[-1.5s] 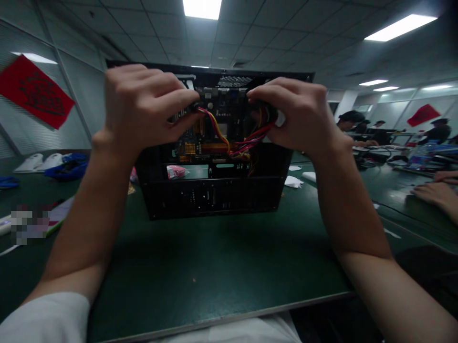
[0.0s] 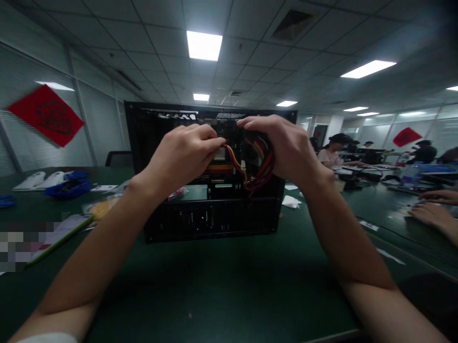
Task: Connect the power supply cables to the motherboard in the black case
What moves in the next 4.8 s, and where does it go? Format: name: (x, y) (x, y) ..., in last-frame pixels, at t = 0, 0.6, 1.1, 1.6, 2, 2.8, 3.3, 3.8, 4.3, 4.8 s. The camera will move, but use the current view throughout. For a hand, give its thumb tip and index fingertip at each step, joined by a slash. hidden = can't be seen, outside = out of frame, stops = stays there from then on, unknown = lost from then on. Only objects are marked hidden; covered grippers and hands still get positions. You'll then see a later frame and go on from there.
multicolored power supply cable bundle: (249, 167) (215, 171) (215, 182) (215, 184) (216, 183) stops
left hand: (219, 150)/(225, 146) (209, 156)/(214, 156) (208, 183)/(212, 187) (210, 183)/(212, 186) (212, 184)/(213, 185) (214, 182)/(216, 183) (214, 182)/(216, 182) (213, 184)/(213, 184) stops
right hand: (254, 145)/(240, 129) (225, 164)/(220, 164) (223, 180)/(222, 182) (222, 183)/(221, 186) (222, 183)/(219, 184) stops

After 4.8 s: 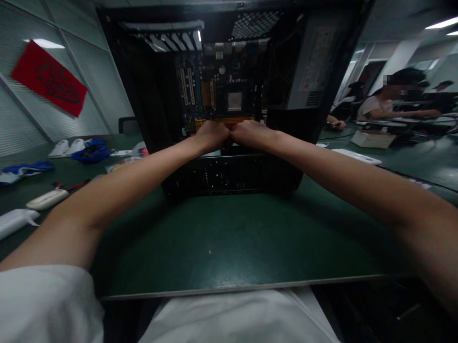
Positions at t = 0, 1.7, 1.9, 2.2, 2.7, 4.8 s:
multicolored power supply cable bundle: (230, 136) (239, 148) (247, 149) (236, 148) (231, 126) (256, 59)
left hand: (225, 140)/(225, 141) (239, 149)/(231, 156) (238, 150)/(228, 157) (236, 147)/(230, 154) (228, 131)/(226, 129) unknown
right hand: (232, 137)/(231, 138) (236, 156)/(235, 158) (237, 152)/(235, 151) (231, 156)/(226, 153) (237, 108)/(236, 124) (221, 5)/(233, 47)

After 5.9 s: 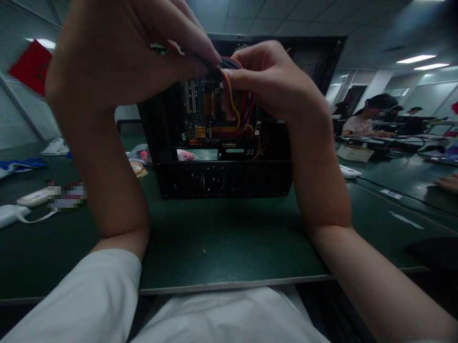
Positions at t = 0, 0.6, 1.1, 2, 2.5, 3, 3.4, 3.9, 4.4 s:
multicolored power supply cable bundle: (238, 95) (248, 80) (251, 93) (265, 90) (259, 96) (250, 98) (251, 93) (237, 142) (230, 149)
left hand: (212, 68)/(211, 59) (227, 49)/(228, 39) (238, 70)/(236, 52) (243, 66)/(241, 43) (229, 94)/(231, 82) (221, 74)/(220, 68) (226, 90)/(229, 86) (228, 135)/(230, 137) (223, 147)/(227, 149)
right hand: (219, 82)/(230, 95) (232, 60)/(237, 73) (244, 53)/(251, 93) (259, 46)/(247, 39) (245, 67)/(238, 46) (232, 74)/(224, 61) (241, 68)/(232, 52) (244, 132)/(238, 130) (235, 151)/(232, 151)

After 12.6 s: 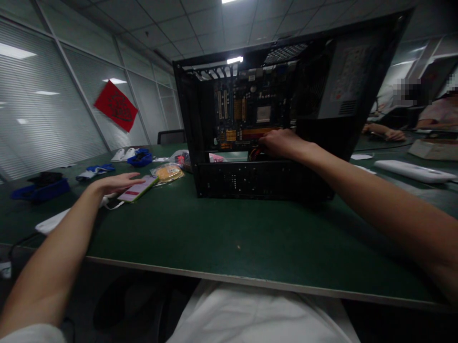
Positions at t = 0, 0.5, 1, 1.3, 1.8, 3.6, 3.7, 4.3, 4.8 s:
multicolored power supply cable bundle: (255, 152) (254, 152) (255, 151) (256, 150) (255, 150) hidden (254, 152) (256, 139) (256, 144)
right hand: (262, 148)/(262, 147) (262, 148)/(262, 146) (263, 148)/(261, 146) (263, 146)/(260, 141) (257, 161)/(252, 156) unknown

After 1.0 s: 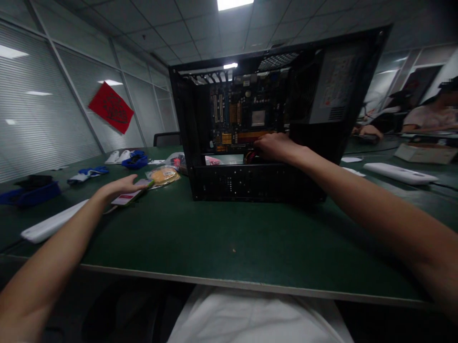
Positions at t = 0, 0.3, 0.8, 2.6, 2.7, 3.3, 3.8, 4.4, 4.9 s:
multicolored power supply cable bundle: (250, 154) (251, 153) (250, 153) hidden (249, 155) (251, 143) (251, 147) (249, 149) (253, 150)
right hand: (258, 151)/(256, 149) (258, 150)/(255, 145) (252, 164)/(247, 159) unknown

